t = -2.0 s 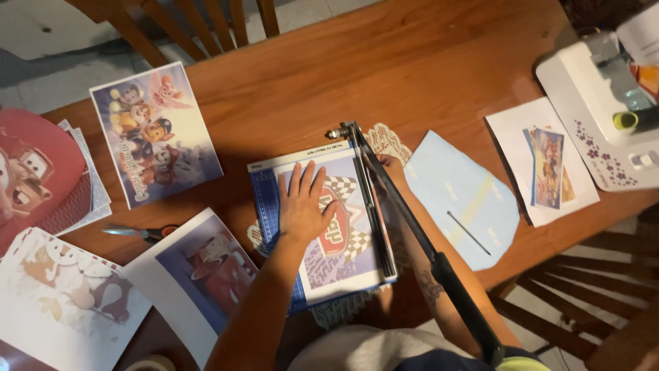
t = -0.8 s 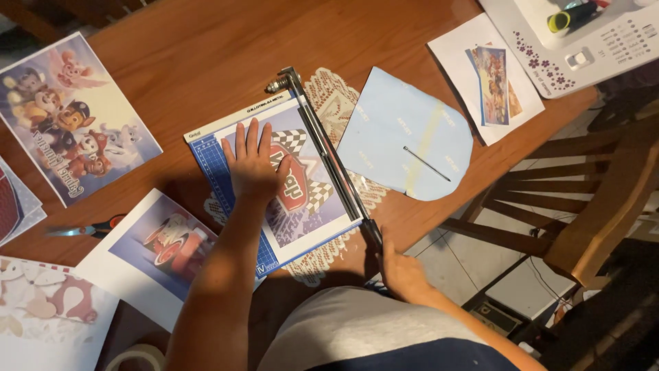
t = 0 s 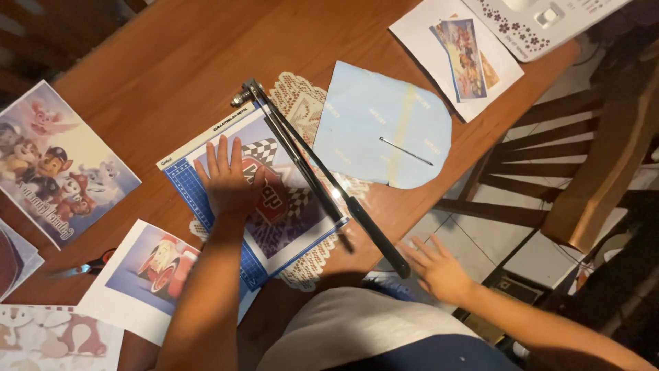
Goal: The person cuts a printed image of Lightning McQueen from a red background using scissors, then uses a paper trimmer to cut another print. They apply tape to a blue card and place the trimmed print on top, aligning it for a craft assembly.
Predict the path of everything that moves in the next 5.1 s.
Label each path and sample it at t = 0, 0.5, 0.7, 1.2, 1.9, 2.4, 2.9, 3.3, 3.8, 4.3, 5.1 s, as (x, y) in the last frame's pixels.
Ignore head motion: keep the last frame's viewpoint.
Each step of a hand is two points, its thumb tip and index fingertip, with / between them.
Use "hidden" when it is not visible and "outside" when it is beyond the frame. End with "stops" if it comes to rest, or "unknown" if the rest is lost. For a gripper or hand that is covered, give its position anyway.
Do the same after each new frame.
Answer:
blue guillotine paper trimmer: (253, 192) (254, 192) (247, 198) (206, 124) (203, 130) stops
Noah logo print: (266, 188) (211, 115) stops
Lightning McQueen print with blue back: (149, 280) (149, 280) (149, 280) (149, 280) (238, 316) (267, 293) outside stops
left hand: (263, 167)/(236, 139) (297, 203)/(274, 176) (331, 244)/(315, 219) (285, 217)/(255, 191) (275, 329)/(270, 308) outside outside outside outside outside outside
right hand: (413, 275)/(404, 257) (361, 243)/(380, 203) (351, 236)/(349, 231) (294, 125)/(293, 129) (283, 303)/(248, 298) (250, 258)/(237, 250) outside outside outside outside outside

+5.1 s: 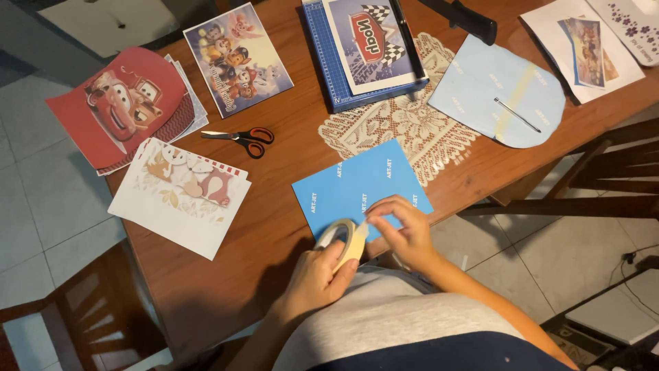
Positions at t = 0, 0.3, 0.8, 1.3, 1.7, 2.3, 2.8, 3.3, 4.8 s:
masking tape roll: (343, 245) (301, 216) (289, 197) (293, 215) (242, 244) stops
strip of masking tape: (364, 227) (365, 183) (354, 163) (360, 170) (488, 109) (394, 206) (386, 172) (337, 163) (338, 162)
left hand: (353, 260)/(339, 267) (314, 211)/(305, 221) (305, 186)/(295, 206) (296, 205)/(300, 216) (258, 235)/(250, 239) (370, 235)/(366, 224) (326, 197)/(322, 198) (299, 181)/(291, 178) (300, 181)/(293, 182)
right hand: (373, 215)/(371, 218) (417, 147)/(419, 148) (403, 133)/(407, 135) (413, 132)/(419, 130) (504, 98)/(520, 97) (441, 189)/(447, 183) (443, 141)/(457, 139) (376, 139)/(384, 141) (374, 141)/(380, 143)

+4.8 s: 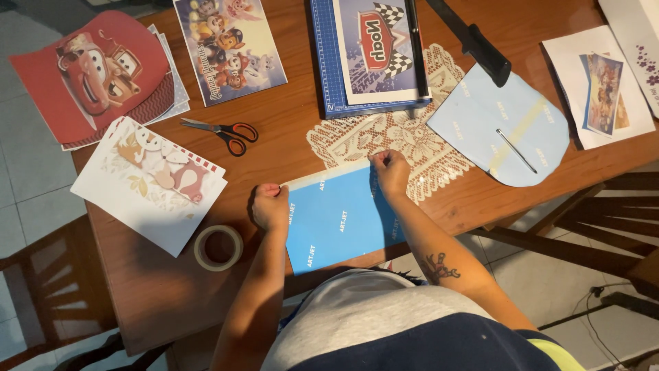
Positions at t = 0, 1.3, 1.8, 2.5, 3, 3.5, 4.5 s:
Lightning McQueen print with blue back: (344, 218) (344, 218) (342, 220) (342, 213) (345, 218) (328, 203) (319, 202)
strip of masking tape: (327, 173) (328, 172) (319, 180) (326, 175) (326, 179) (311, 163) (357, 178)
left hand: (285, 188)/(277, 188) (285, 188)/(279, 188) (304, 191)/(297, 181) (339, 254)/(330, 226) (345, 263)/(347, 237) (301, 261)/(298, 262) (321, 250)/(314, 226)
right hand: (368, 157)/(375, 161) (367, 158)/(375, 161) (342, 181)/(338, 169) (389, 221)/(410, 205) (390, 205)/(401, 218) (357, 206)/(369, 224) (360, 214)/(370, 199)

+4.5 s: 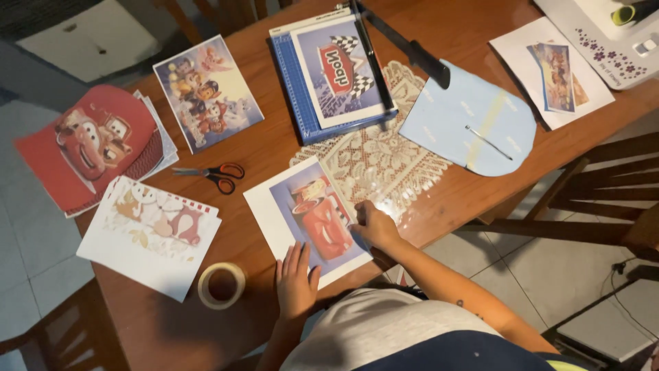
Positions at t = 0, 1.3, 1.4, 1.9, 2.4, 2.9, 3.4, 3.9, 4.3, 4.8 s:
blue guillotine paper trimmer: (332, 76) (340, 49) (341, 47) (329, 81) stops
Noah logo print: (338, 70) (340, 58) (337, 61) (373, 152) (402, 191) (442, 218) (443, 225) (433, 256) (346, 208) (322, 167)
Lightning McQueen print with blue back: (309, 222) (309, 207) (309, 207) (309, 207) (309, 227) (322, 247) (335, 241) (340, 244) stops
strip of masking tape: (339, 192) (381, 175) (381, 175) (351, 186) (329, 194) (313, 201) (320, 205) (328, 207) hidden hidden
left hand: (319, 267)/(308, 245) (361, 122)/(359, 93) (356, 126)/(356, 99) (367, 177)/(375, 163) (320, 240)/(315, 216) (338, 270)/(336, 241) (361, 275)/(352, 231) (372, 270)/(364, 287) (308, 236)/(311, 240) (275, 210)/(279, 215)
right hand: (351, 226)/(359, 210) (419, 16)/(413, 7) (419, 23)/outside (388, 147)/(380, 109) (437, 167)/(436, 159) (490, 207)/(495, 207) (476, 202)/(474, 197) (482, 219)/(480, 206) (461, 209)/(421, 199) (390, 185)/(389, 190)

